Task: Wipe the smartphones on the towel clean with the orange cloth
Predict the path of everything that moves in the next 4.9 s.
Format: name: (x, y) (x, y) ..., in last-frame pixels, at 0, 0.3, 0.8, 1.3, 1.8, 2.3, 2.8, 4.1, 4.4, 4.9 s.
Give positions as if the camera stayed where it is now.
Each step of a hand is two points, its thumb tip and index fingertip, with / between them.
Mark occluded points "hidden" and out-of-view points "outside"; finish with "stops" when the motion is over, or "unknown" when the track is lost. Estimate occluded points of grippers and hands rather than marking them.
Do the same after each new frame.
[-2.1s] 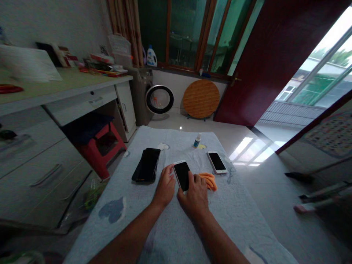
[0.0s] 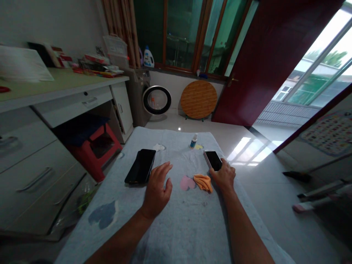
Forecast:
black smartphone: (142, 166) (142, 166) (142, 164) (143, 164) (145, 161) (177, 175) (175, 178) (180, 177) stops
orange cloth: (203, 183) (203, 183) (199, 181) (198, 181) (197, 180) (196, 180) (198, 175) (189, 179) (185, 180) (182, 186)
left hand: (168, 179)/(174, 166) (165, 177)/(169, 163) (149, 165)/(139, 154) (150, 168)/(138, 157) (150, 165)/(139, 153) (177, 187)/(175, 170) (176, 198)/(173, 174) (180, 194)/(177, 175) stops
right hand: (213, 167)/(221, 159) (213, 165)/(222, 156) (205, 178)/(203, 170) (198, 183)/(197, 171) (197, 180)/(194, 177) (197, 180)/(193, 178) (198, 176)/(198, 178) (190, 179)/(187, 177) (186, 181)/(183, 180) (183, 191)/(179, 193)

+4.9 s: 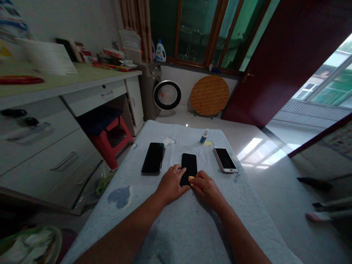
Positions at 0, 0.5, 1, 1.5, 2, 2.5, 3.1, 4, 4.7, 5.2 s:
orange cloth: (192, 179) (191, 164) (193, 153) (191, 172) (195, 161) (188, 153) (193, 152) (185, 174) (183, 155) (186, 180)
left hand: (189, 186)/(187, 169) (189, 186)/(188, 171) (189, 186)/(187, 169) (188, 186)/(187, 169) (189, 186)/(187, 169) (188, 186)/(187, 169) (188, 185)/(187, 168) (188, 186)/(181, 156) (188, 185)/(182, 157) (188, 185)/(187, 161)
right hand: (193, 184)/(189, 185) (193, 165)/(189, 165) (192, 152)/(191, 153) (192, 175)/(189, 175) (195, 162)/(194, 161) (188, 152)/(187, 153) (194, 152)/(193, 153) (187, 175)/(183, 178) (185, 153)/(183, 154) (188, 182)/(184, 184)

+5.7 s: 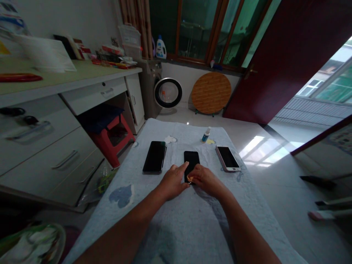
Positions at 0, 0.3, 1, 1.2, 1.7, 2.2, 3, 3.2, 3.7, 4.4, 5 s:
orange cloth: (190, 178) (188, 180) (196, 177) (192, 173) (193, 164) (193, 178) (192, 151) (191, 152) (194, 170) (185, 150) (185, 149)
right hand: (192, 178)/(188, 181) (190, 181)/(186, 184) (200, 177)/(194, 179) (195, 173)/(189, 174) (194, 166)/(192, 164) (194, 179)/(189, 182) (193, 151)/(191, 151) (191, 152)/(190, 153) (196, 171)/(192, 173) (187, 150)/(185, 150) (187, 149)/(184, 149)

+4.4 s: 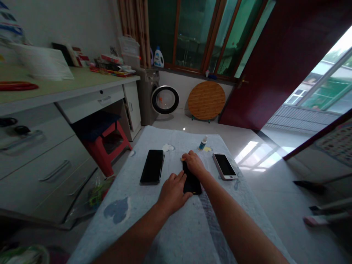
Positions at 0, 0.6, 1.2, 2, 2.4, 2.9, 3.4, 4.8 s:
orange cloth: (183, 159) (183, 157) (198, 164) (200, 175) (195, 158) (182, 157) (197, 160) (199, 167)
right hand: (185, 159)/(183, 158) (185, 158)/(182, 158) (198, 164)/(198, 165) (200, 175)/(199, 177) (197, 159)/(194, 159) (183, 157)/(182, 157) (198, 160)/(197, 160) (199, 167)/(198, 167)

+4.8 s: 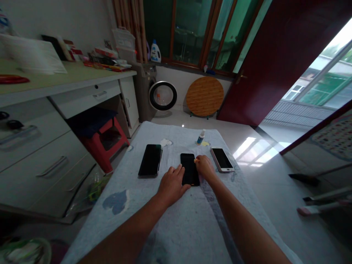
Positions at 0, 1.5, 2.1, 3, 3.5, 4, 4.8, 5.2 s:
orange cloth: (196, 161) hidden hidden (184, 174) (186, 155) (181, 153) (192, 167) (192, 168)
left hand: (188, 185)/(186, 169) (188, 185)/(177, 158) (187, 184)/(184, 165) (187, 184)/(184, 166) (189, 185)/(186, 171) (189, 184)/(186, 171) (188, 185)/(186, 169) (187, 183)/(182, 162)
right hand: (197, 160)/(196, 161) (181, 173)/(180, 176) (187, 169)/(184, 172) (186, 177)/(183, 182) (187, 154)/(184, 157) (183, 152)/(180, 154) (193, 169)/(189, 170) (183, 170)/(181, 172)

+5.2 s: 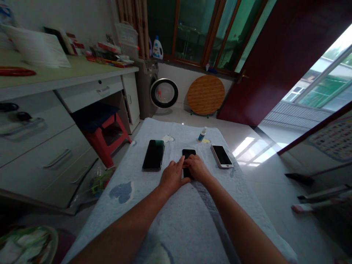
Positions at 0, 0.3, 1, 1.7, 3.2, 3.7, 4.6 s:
orange cloth: (193, 163) (193, 163) (193, 164) hidden (193, 183) (196, 180) (193, 159)
left hand: (188, 177)/(184, 157) (188, 178)/(185, 158) (181, 170)/(188, 165) (180, 169)/(187, 163) (188, 173)/(187, 163) stops
right hand: (184, 165)/(182, 167) (186, 167)/(183, 169) (195, 164)/(191, 165) (184, 173)/(182, 174) (196, 187)/(193, 191) (199, 183)/(195, 185) (194, 158)/(190, 160)

